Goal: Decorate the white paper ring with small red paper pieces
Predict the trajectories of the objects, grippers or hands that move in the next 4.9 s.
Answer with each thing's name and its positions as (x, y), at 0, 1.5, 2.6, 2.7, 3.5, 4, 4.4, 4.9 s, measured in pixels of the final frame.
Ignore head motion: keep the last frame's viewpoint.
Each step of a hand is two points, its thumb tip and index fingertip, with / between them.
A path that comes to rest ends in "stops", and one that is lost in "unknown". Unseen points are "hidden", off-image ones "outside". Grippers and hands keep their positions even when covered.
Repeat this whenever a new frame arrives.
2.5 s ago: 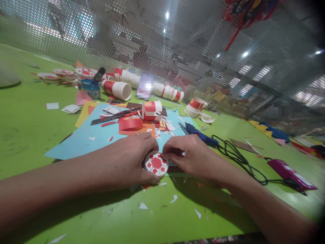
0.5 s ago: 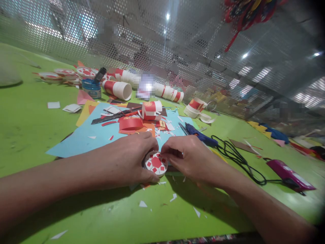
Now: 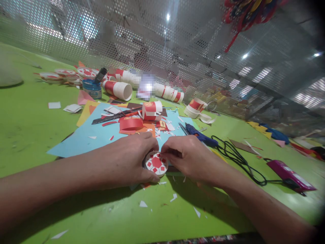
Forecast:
right hand: (168, 155)/(164, 160) (169, 155)/(164, 160) (167, 154)/(163, 158) (165, 154)/(162, 158) (165, 155)/(162, 158) (165, 155)/(162, 158) (166, 154)/(162, 159) (172, 147)/(169, 152)

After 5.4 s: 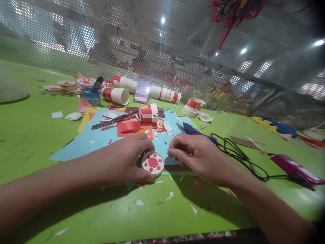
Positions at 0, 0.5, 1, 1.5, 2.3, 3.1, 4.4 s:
white paper ring with red decorations: (153, 163) (153, 162) (153, 162) (153, 163) (153, 163) (158, 158) (157, 149)
left hand: (153, 176)/(150, 157) (154, 175)/(151, 157) (153, 174)/(150, 158) (154, 174)/(151, 159) (154, 174)/(151, 159) (155, 170)/(159, 149) (159, 163)/(163, 138)
right hand: (173, 151)/(173, 157) (178, 159)/(176, 167) (171, 163)/(154, 160) (174, 168)/(160, 167) (168, 163)/(156, 163) (166, 146)/(165, 156) (161, 143)/(161, 154)

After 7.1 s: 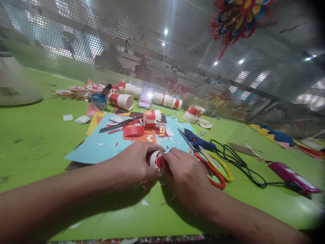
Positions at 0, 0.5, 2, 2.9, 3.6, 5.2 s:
white paper ring with red decorations: (157, 162) (158, 163) (159, 162) (149, 132) (143, 123) (140, 137)
left hand: (157, 176)/(165, 168) (164, 177)/(166, 167) (165, 173)/(166, 163) (157, 139)/(152, 131) (150, 129)/(144, 121) (116, 98)/(111, 98)
right hand: (166, 160)/(165, 169) (166, 159)/(164, 165) (173, 150)/(176, 154) (181, 152)/(175, 154) (191, 127)/(197, 133) (199, 122)/(200, 131)

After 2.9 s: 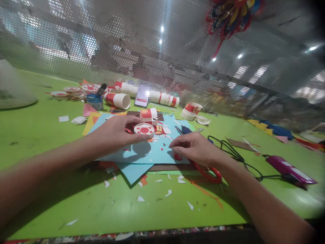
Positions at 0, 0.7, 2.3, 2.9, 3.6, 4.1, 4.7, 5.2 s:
white paper ring with red decorations: (144, 130) (138, 121) (135, 135) stops
left hand: (152, 137)/(147, 129) (144, 127)/(139, 120) (110, 97)/(105, 97) (98, 112)/(96, 109) (105, 118)/(104, 113) (114, 123)/(116, 116) (114, 125)/(115, 120) (111, 114)/(112, 116)
right hand: (176, 149)/(171, 151) (186, 124)/(192, 130) (194, 118)/(195, 127) (187, 123)/(190, 134) (181, 129)/(185, 138) (184, 127)/(187, 137) (183, 127)/(184, 136) (199, 146)/(196, 146)

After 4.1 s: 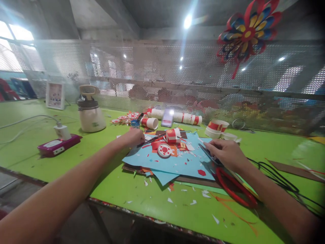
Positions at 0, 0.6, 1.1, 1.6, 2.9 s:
scissors with red and yellow handles: (223, 173) (223, 173) (223, 173) (223, 173) (235, 195)
small red paper scrap: hidden hidden (151, 132) (189, 170) (182, 160)
left hand: (149, 140)/(150, 135) (148, 142)/(149, 137) (148, 133)/(149, 135) (188, 174)/(185, 171) (185, 163)/(183, 165)
right hand: (205, 144)/(210, 154) (204, 144)/(207, 152) (224, 164)/(222, 164) (257, 173)/(260, 185) outside/(231, 194)

